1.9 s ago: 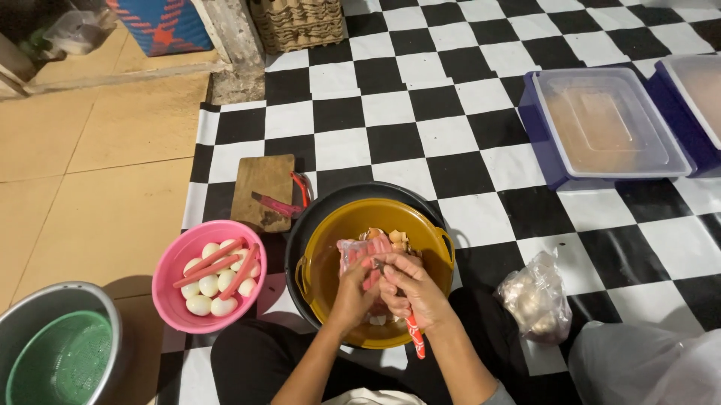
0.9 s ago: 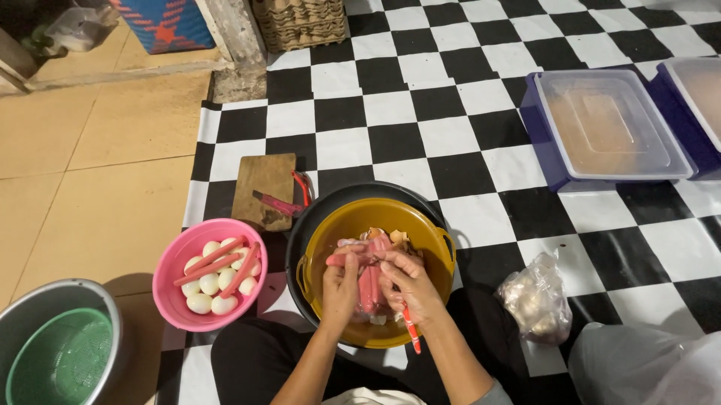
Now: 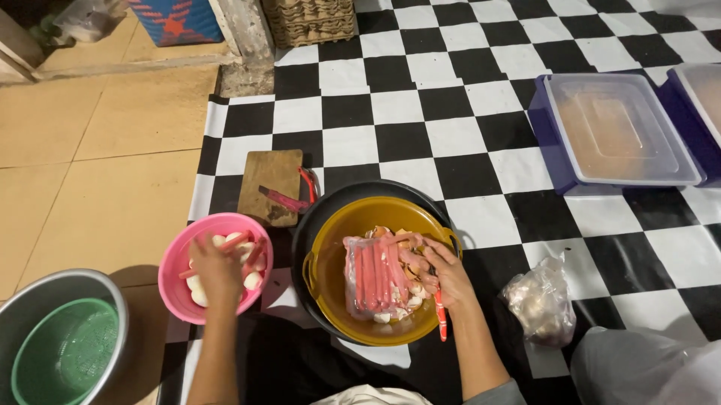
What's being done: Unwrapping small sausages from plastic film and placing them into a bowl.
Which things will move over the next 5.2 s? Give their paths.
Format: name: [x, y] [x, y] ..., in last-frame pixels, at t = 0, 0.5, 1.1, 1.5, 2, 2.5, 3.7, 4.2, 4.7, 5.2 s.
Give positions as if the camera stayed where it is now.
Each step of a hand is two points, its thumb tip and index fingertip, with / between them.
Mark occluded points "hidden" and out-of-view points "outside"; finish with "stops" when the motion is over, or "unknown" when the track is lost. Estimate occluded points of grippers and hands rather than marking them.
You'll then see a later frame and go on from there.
knife with red and white handle: [439, 312] [436, 314] [437, 321] [449, 318] [466, 314] [477, 326] [421, 331] [429, 328] [440, 328] [440, 327]
pink sausage: [214, 259] [225, 268] stops
pink sausage: hidden hidden [346, 255] [366, 258] [388, 261] [388, 270] [389, 267] [383, 259] [385, 267] [386, 268]
clear plastic pack of sausages: [375, 276] [388, 269] [388, 276] [400, 285] stops
thin pinkish sausage film: [408, 241] [410, 257] hidden hidden hidden hidden hidden hidden hidden hidden
left hand: [218, 241]/[213, 234] [358, 262]/[355, 263] [353, 260]/[345, 250] [367, 247]/[370, 235] [389, 259]/[395, 246] [384, 256]/[394, 255] [386, 258]/[388, 244] [366, 249]/[377, 248] [368, 255]/[379, 258] [373, 260]/[378, 266]
right hand: [429, 248]/[424, 241] [425, 249]/[423, 250] [410, 256]/[405, 245] [395, 264]/[389, 243] [398, 271]/[395, 247] [422, 257]/[421, 237] [408, 257]/[401, 245] [407, 260]/[399, 246] [406, 271]/[396, 252] [408, 271]/[397, 259]

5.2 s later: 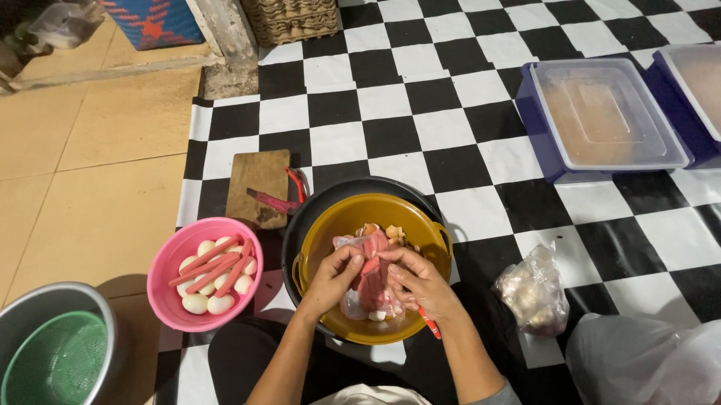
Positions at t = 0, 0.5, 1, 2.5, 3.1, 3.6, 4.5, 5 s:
pink sausage: [370, 266] [370, 267] [332, 235] [228, 277] [228, 277] [228, 277] hidden hidden
pink sausage: hidden hidden hidden [333, 259] [338, 265] [338, 268] [223, 264] [206, 284]
thin pinkish sausage film: hidden hidden [393, 243] [402, 258] [402, 258] [402, 258] hidden hidden
left hand: [360, 258]/[365, 264] [385, 279]/[367, 252] [298, 228]/[306, 217] [315, 229]/[323, 229] [328, 234]/[341, 235] [330, 233]/[342, 233] [242, 245]/[228, 235] [351, 262]/[354, 258]
right hand: [394, 267]/[383, 255] [385, 270]/[378, 257] [415, 247]/[408, 236] [365, 302]/[353, 280] [362, 301]/[354, 279] [359, 303]/[348, 289] [417, 251]/[409, 237] [399, 264]/[400, 259]

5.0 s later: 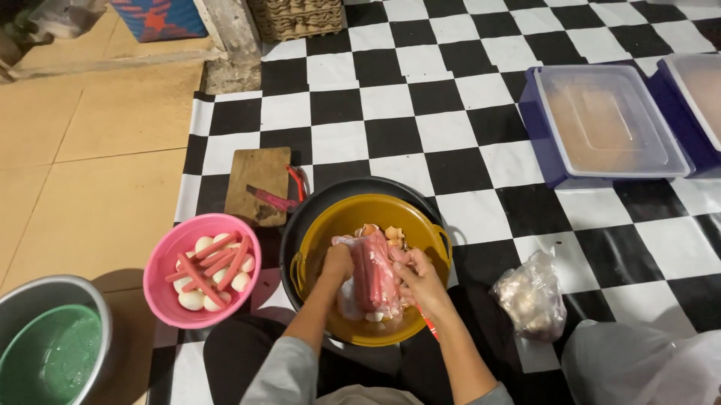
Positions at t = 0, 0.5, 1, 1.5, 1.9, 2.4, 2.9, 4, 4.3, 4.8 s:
knife with red and white handle: [430, 326] [426, 320] [425, 319] [424, 318] [424, 318] [424, 319] [455, 312] [416, 329] stops
pink sausage: hidden hidden hidden [338, 257] [346, 249] [351, 253] [366, 260] [374, 266] [371, 265] [374, 261]
left hand: [348, 260]/[352, 256] [366, 263]/[359, 248] [355, 259]/[346, 254] [346, 261]/[338, 255] [346, 253]/[344, 245] [350, 237]/[355, 220] [375, 262]/[373, 250] [379, 263]/[372, 250] [385, 265]/[375, 248] [382, 265]/[383, 251]
right hand: [397, 263]/[398, 258] [396, 264]/[394, 252] [394, 265]/[389, 250] [391, 270]/[384, 264] [383, 270]/[374, 255] [397, 254]/[391, 241] [384, 271]/[379, 250] [392, 263]/[383, 248] stops

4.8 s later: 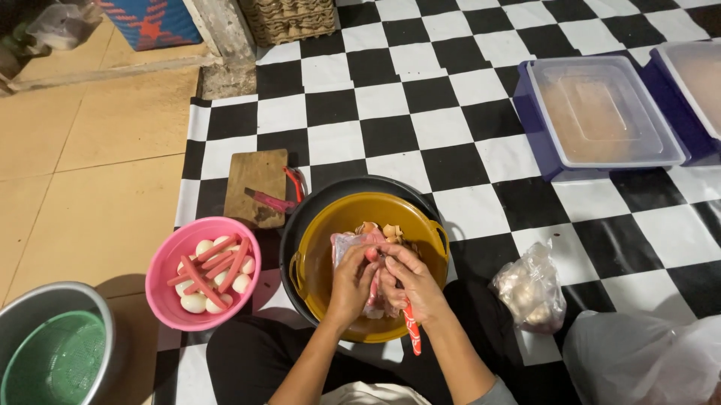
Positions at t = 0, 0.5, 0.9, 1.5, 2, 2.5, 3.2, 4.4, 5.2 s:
knife with red and white handle: [411, 326] [417, 325] [418, 325] [418, 322] [431, 325] [426, 326] [420, 320] [435, 309] hidden
pink sausage: [372, 260] [370, 255] [370, 257] [369, 268] [378, 271] [381, 281] [363, 251] [222, 265] [222, 265]
clear plastic pack of sausages: [372, 287] [372, 287] [372, 287] [372, 287] [372, 287] [372, 287] [372, 287] [363, 272] [370, 283]
thin pinkish sausage film: hidden hidden hidden hidden hidden hidden [381, 255] [395, 247] [407, 240]
left hand: [380, 264]/[380, 250] [360, 262]/[365, 245] [361, 265]/[368, 249] [367, 279]/[375, 267] [369, 272]/[378, 264] [375, 286]/[373, 259] [362, 253]/[364, 245] [352, 268]/[354, 268] [364, 243]/[366, 255]
right hand: [389, 259]/[381, 248] [390, 258]/[383, 246] [395, 258]/[386, 242] [393, 264]/[382, 252] [407, 270]/[389, 253] [397, 278]/[386, 269] [393, 260]/[388, 253] [421, 247]/[413, 244] [397, 261]/[391, 250]

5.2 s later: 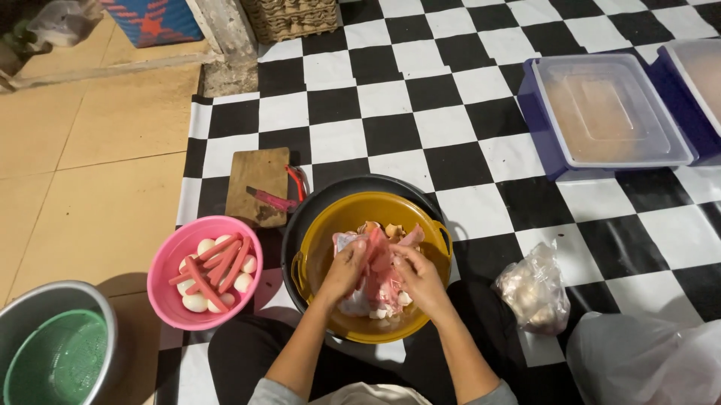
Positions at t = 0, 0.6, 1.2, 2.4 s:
knife with red and white handle: hidden hidden [460, 312] [410, 328]
pink sausage: [370, 250] [373, 255] [373, 262] [366, 264]
left hand: [365, 241]/[367, 253] [373, 259]/[374, 253] [377, 272]/[375, 265] [376, 262]/[369, 251]

